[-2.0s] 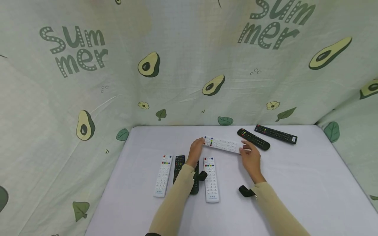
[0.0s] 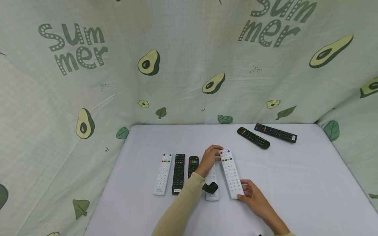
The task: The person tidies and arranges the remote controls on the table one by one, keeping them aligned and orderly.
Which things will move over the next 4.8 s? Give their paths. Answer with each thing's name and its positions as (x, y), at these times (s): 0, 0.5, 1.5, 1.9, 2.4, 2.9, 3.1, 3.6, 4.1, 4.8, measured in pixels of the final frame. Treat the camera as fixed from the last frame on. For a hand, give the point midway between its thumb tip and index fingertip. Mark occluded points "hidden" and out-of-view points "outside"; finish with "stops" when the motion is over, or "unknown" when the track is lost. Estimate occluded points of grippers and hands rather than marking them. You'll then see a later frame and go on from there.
rounded black remote control: (253, 138) (253, 138) (253, 138) (253, 138) (253, 138) (254, 139) (253, 138) (253, 141) (251, 146) (254, 153)
left hand: (223, 150) (224, 151) (229, 155) (230, 154) (233, 152) (236, 147) (236, 144) (237, 137) (238, 138) (240, 142)
right hand: (240, 192) (240, 193) (243, 191) (260, 170) (273, 150) (271, 143) (271, 144) (270, 145) (268, 149) (272, 159)

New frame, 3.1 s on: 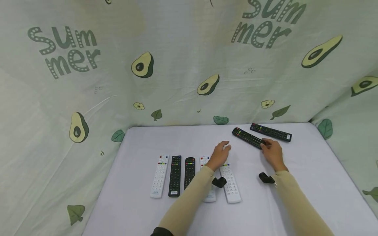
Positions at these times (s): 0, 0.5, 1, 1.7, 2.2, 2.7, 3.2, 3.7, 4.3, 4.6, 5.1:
rounded black remote control: (249, 138) (248, 141) (246, 146) (250, 153) (252, 164) (253, 172) (250, 175) stops
left hand: (232, 144) (232, 138) (234, 138) (235, 142) (239, 149) (243, 153) (246, 155) (249, 158) (249, 160) (247, 158) (242, 152)
right hand: (267, 143) (265, 145) (263, 149) (267, 158) (268, 175) (265, 184) (259, 188) (260, 189) (266, 181) (276, 167) (292, 146)

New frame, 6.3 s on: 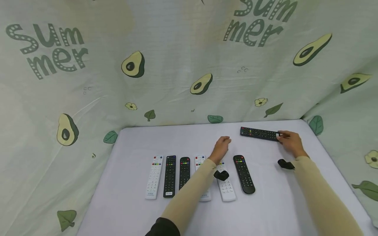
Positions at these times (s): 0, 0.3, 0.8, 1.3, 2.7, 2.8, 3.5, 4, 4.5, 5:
long black remote with white sticker: (261, 134) (255, 137) (249, 141) (248, 142) (257, 163) (258, 163) (261, 171) (261, 173) stops
left hand: (232, 139) (233, 137) (234, 138) (232, 139) (241, 146) (242, 147) (250, 149) (251, 153) (256, 157) (261, 160)
right hand: (284, 135) (278, 137) (271, 140) (269, 141) (277, 176) (276, 179) (274, 187) (274, 189) stops

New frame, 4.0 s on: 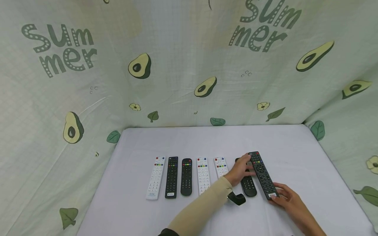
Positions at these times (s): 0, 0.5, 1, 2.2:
left hand: (253, 156) (258, 160) (263, 163) (220, 152)
right hand: (276, 192) (276, 193) (278, 194) (281, 169)

